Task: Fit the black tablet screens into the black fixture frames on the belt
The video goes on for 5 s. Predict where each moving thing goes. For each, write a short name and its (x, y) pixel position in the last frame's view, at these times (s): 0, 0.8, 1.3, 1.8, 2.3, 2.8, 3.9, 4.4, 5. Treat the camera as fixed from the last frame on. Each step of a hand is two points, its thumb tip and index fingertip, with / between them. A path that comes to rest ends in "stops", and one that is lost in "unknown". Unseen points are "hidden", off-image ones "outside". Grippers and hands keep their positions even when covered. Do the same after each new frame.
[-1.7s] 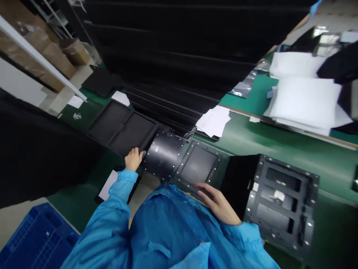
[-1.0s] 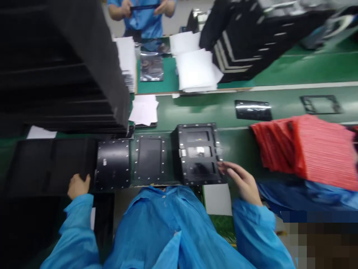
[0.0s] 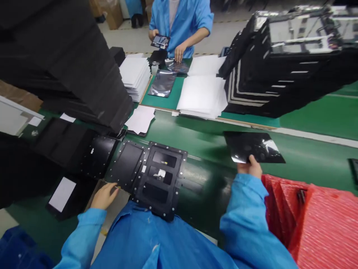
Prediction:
glossy black tablet screen: (253, 147) (160, 175) (162, 173) (160, 180) (159, 177) (160, 174) (160, 174) hidden hidden
black fixture lid with studs: (127, 164) (127, 164) (127, 164) (127, 164) (127, 164) (127, 164) (130, 168) (158, 183) (145, 174)
left hand: (115, 188)/(117, 185) (122, 187)/(128, 180) (140, 193)/(140, 173) (155, 144)/(156, 142) (143, 211)/(149, 208) (135, 182)/(140, 172) (128, 177)/(130, 169) (155, 209)/(159, 194) (95, 152)/(90, 148)
right hand: (247, 154)/(245, 158) (170, 181)/(182, 172) (169, 207)/(180, 196) (180, 153)/(181, 151) (173, 154)/(171, 150) (162, 160)/(161, 155) (145, 196)/(142, 183) (171, 187)/(169, 181) (116, 172)/(122, 161)

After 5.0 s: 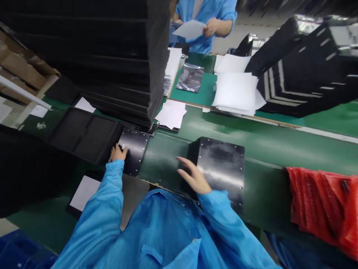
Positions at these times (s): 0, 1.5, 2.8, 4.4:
glossy black tablet screen: hidden hidden (225, 171) (97, 136)
black fixture lid with small label: (132, 151) (215, 170) hidden (167, 161)
black slotted fixture frame: (132, 153) (219, 173) stops
small flat metal pry tool: hidden (230, 178) (239, 185) (239, 185)
left hand: (127, 149)/(119, 144) (225, 177)/(216, 160) (199, 170)/(192, 158) (95, 133)/(87, 131)
right hand: (177, 170)/(176, 158) (231, 180)/(235, 173) (234, 192)/(236, 173) (165, 170)/(166, 168)

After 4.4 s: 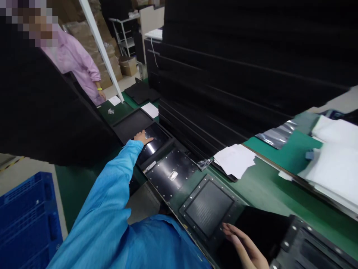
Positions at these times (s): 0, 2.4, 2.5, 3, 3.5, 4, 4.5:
left hand: (151, 138)/(144, 133) (208, 218)/(210, 217) (209, 217)/(211, 216) (223, 241)/(224, 237) outside/(248, 247) (296, 219)/(285, 210) outside

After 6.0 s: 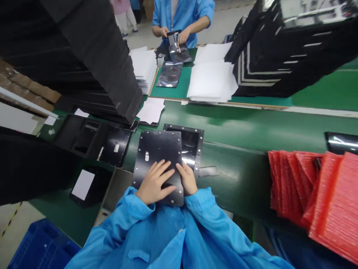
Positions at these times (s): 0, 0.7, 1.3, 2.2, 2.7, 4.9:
black fixture lid with small label: (159, 166) (181, 158) (181, 158) hidden hidden hidden
black fixture lid with large label: (116, 147) (116, 147) (121, 152) (180, 157) (178, 156) hidden
black slotted fixture frame: hidden hidden (122, 155) (181, 159) stops
small flat metal pry tool: (208, 171) (208, 171) (208, 171) (208, 171) (201, 164) hidden
left hand: (172, 188)/(173, 172) (154, 158)/(151, 146) (114, 149)/(114, 151) (174, 156)/(168, 139) (199, 179)/(189, 152) (150, 153)/(148, 139)
right hand: (176, 166)/(169, 161) (237, 174)/(237, 173) (156, 163)/(160, 164) (207, 167)/(215, 156) (203, 169)/(204, 162) unknown

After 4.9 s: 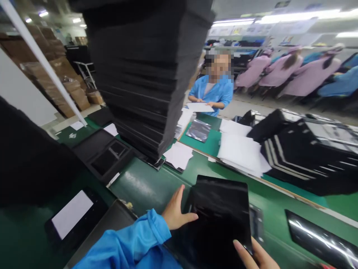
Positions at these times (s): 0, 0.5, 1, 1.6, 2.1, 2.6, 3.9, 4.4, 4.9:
glossy black tablet screen: (219, 223) (91, 133) (92, 138) hidden hidden hidden hidden hidden hidden
glossy black tablet screen: (323, 241) (323, 241) (323, 241) (323, 241) (283, 218) (285, 263) (216, 215) (215, 219) (210, 215)
left hand: (197, 214)/(185, 188) (94, 140)/(92, 143) (98, 145)/(95, 145) (175, 217)/(175, 216) (188, 211)/(179, 205) (189, 206)/(181, 197) unknown

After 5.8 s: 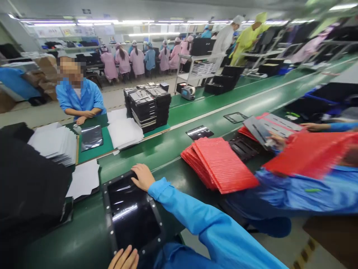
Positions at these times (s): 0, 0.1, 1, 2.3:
right hand: (132, 179)/(129, 171) (130, 182)/(124, 179) (140, 228)/(133, 218) (143, 202)/(141, 197)

